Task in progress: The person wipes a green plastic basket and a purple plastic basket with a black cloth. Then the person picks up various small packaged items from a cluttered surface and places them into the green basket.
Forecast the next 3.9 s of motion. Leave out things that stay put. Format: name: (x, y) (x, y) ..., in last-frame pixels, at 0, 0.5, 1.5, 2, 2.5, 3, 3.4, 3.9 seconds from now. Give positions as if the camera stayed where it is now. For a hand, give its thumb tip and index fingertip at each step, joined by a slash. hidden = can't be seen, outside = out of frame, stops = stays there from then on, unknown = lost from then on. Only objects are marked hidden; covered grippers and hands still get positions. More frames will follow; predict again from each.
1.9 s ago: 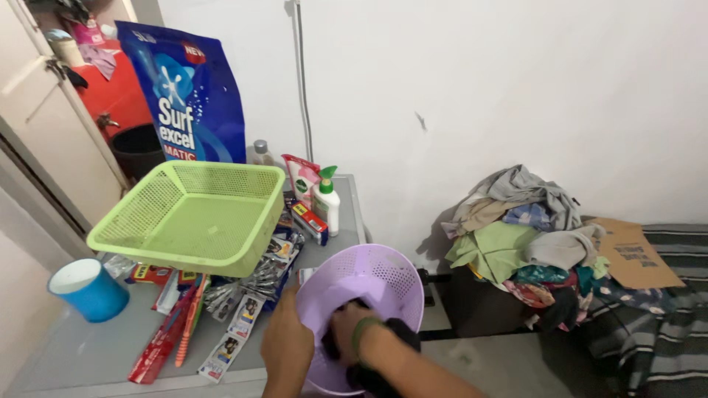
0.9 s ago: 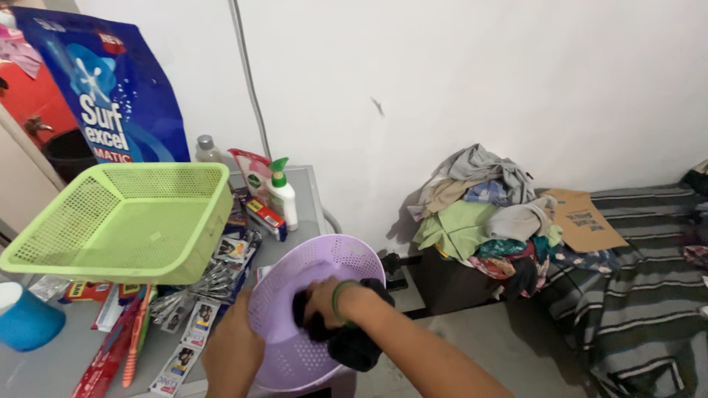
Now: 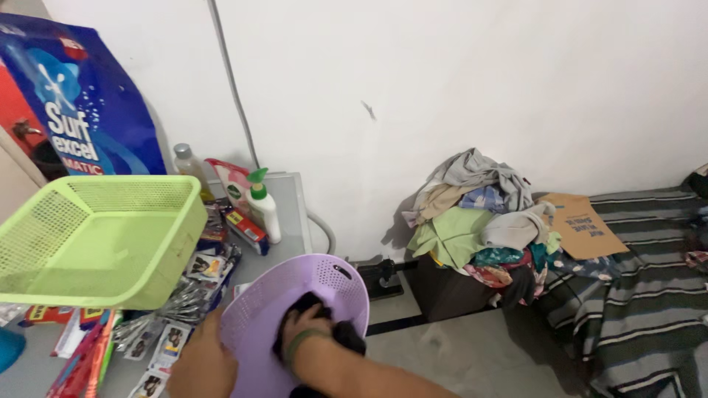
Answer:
purple plastic basket: (293, 326) (280, 331) (213, 380) (208, 389) (199, 378) (232, 351) outside outside
black cloth: (319, 337) (331, 337) (308, 282) (282, 292) stops
left hand: (220, 349)/(214, 308) (219, 344)/(218, 307) outside outside outside/(51, 387) outside outside outside
right hand: (289, 346)/(298, 308) (323, 341)/(290, 342) (293, 251)/(303, 213) (248, 283)/(250, 256) outside outside outside (47, 322)/(48, 309)

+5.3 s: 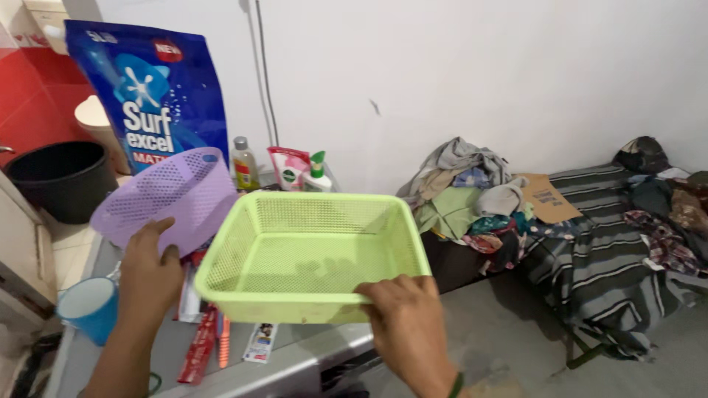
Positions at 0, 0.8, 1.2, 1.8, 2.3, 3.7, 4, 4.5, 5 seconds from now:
green plastic basket: (315, 256) outside outside outside outside (198, 343) (198, 347) outside outside
bunch of toothbrushes and red packet: (210, 341) (210, 341) (210, 341) (224, 271) (262, 287) (314, 246) stops
bundle of silver sachets: (261, 337) (261, 337) (261, 337) (261, 337) (261, 337) (261, 337) (261, 337) (261, 337) (259, 275)
left hand: (174, 247)/(168, 217) outside outside outside outside (280, 358)/(264, 317) (258, 298)/(252, 264) (184, 331)/(189, 315) (171, 346)/(173, 334)
right hand: (362, 307)/(361, 295) outside (208, 358)/(206, 336) (206, 320)/(223, 288) (258, 317)/(262, 274) (286, 327)/(285, 287) (288, 333)/(283, 291) (290, 304)/(277, 276) (259, 337)/(248, 332)

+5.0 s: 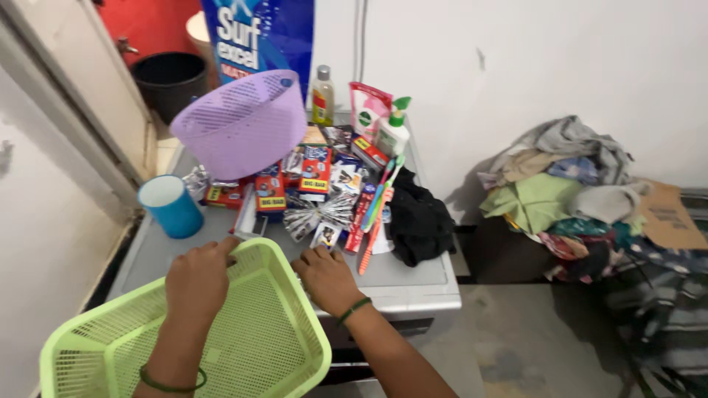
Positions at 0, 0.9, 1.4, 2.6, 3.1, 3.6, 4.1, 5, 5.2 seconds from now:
green plastic basket: (188, 332) (292, 287) (292, 287) (292, 287) (292, 287) (292, 287) (261, 278) (261, 277) (260, 290)
bundle of silver sachets: (319, 219) (334, 223) (307, 221) (340, 211) (329, 186) (300, 203) (273, 252) (284, 253) (368, 162)
left hand: (229, 258)/(234, 248) (313, 233)/(322, 220) (311, 233)/(318, 197) (304, 225)/(309, 213) (310, 201)/(305, 162) (299, 225)/(295, 193) (268, 267)/(275, 258) (277, 248)/(289, 232) (276, 243)/(286, 232)
right hand: (305, 277)/(297, 269) (342, 226)/(346, 220) (313, 213)/(317, 205) (359, 206)/(376, 200) (351, 188)/(370, 185) (310, 212)/(308, 164) (282, 268)/(286, 244) (299, 258)/(300, 247) (309, 249)/(302, 216)

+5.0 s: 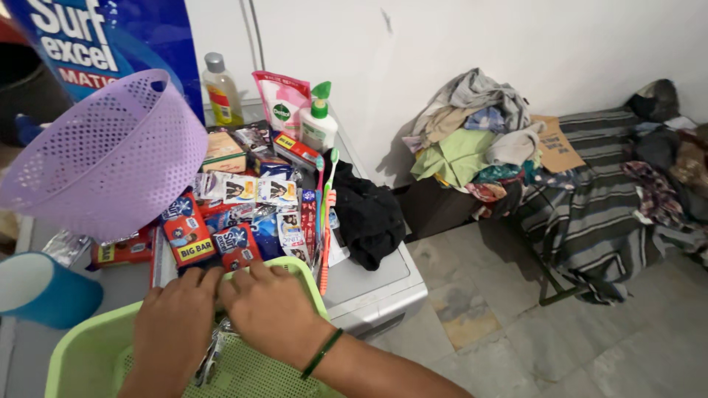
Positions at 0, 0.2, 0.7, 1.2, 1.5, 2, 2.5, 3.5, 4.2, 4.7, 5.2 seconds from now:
green plastic basket: (194, 348) (196, 369) (205, 380) (263, 186) (283, 182) stops
bundle of silver sachets: (218, 337) (312, 174) stops
red and blue soap bar: (238, 248) (238, 248) (238, 248) (238, 248) (238, 248) (238, 248) (226, 265) (205, 303) (270, 256) (298, 217) (298, 205)
red and blue soap bar: (186, 230) (186, 230) (186, 230) (186, 230) (186, 230) (186, 230) (186, 230) (191, 258) (168, 260) (264, 190) (268, 191)
left hand: (205, 300)/(215, 273) (201, 295)/(211, 274) (204, 295)/(218, 270) (223, 214)/(198, 168) (247, 240)/(230, 194) (199, 261)/(181, 217) (181, 285)/(169, 252) (201, 319)/(173, 272) (181, 291)/(110, 267) (287, 214)/(251, 176) (286, 213)/(248, 179)
right hand: (239, 308)/(236, 290) (249, 292)/(228, 252) (256, 278)/(242, 266) (363, 163)/(358, 140) (364, 176)/(364, 156) (265, 240)/(263, 212) (203, 286)/(208, 247) (209, 328)/(219, 273) (271, 278)/(279, 209) (293, 233)/(293, 203) (292, 216)/(311, 200)

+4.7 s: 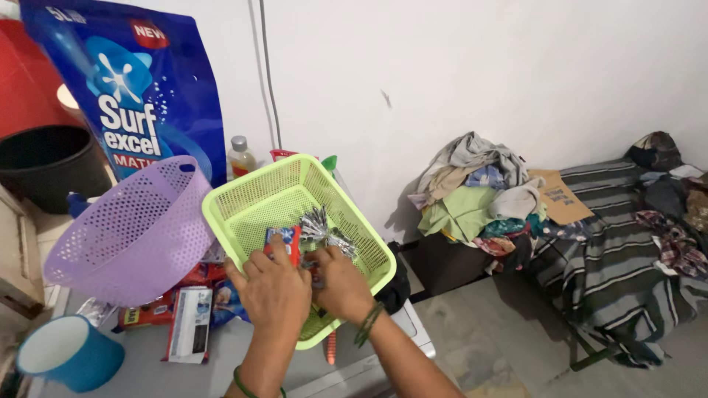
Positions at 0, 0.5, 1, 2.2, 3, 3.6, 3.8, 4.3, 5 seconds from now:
green plastic basket: (299, 245) (299, 245) (299, 245) (241, 347) outside (193, 397) outside stops
red and blue soap bar: (312, 271) (312, 259) (315, 256) (275, 366) stops
red and blue soap bar: (282, 247) (286, 247) (286, 249) (269, 396) stops
left hand: (302, 268)/(272, 235) (302, 267)/(269, 238) (293, 263)/(280, 255) outside outside outside/(278, 397) outside/(278, 393) outside/(276, 371) (282, 382)/(249, 342)
right hand: (307, 285)/(307, 257) (307, 270)/(323, 255) (317, 278)/(323, 260) outside outside outside outside/(314, 388) outside/(308, 367) (319, 375)/(295, 336)

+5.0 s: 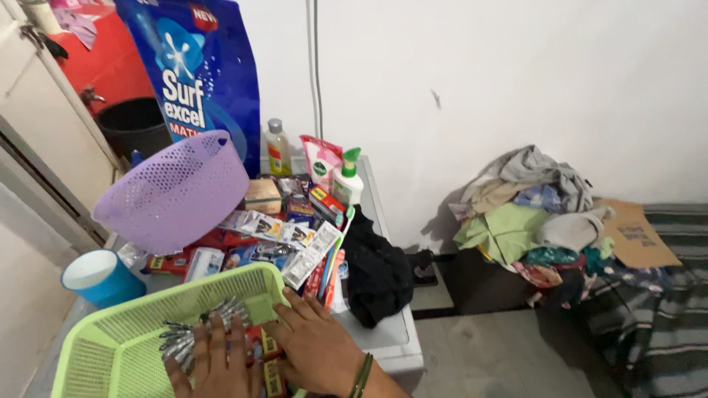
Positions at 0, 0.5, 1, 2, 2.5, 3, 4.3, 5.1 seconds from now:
strip of silver sachets: (291, 238) (291, 238) (286, 234) (313, 234) (323, 203) (322, 200) (304, 218) (300, 137)
left hand: (256, 366)/(233, 321) (274, 336)/(259, 294) (308, 278)/(293, 249) (326, 244)/(299, 221) (301, 172)/(307, 177) (305, 192)/(311, 180) (287, 157)/(288, 142) (299, 190)/(296, 174)
right hand: (279, 369)/(266, 325) (289, 350)/(266, 307) (314, 273)/(301, 253) (341, 222)/(315, 203) (360, 205)/(324, 181) (321, 215)/(310, 205) (311, 253)/(315, 196) (319, 99)/(293, 81)

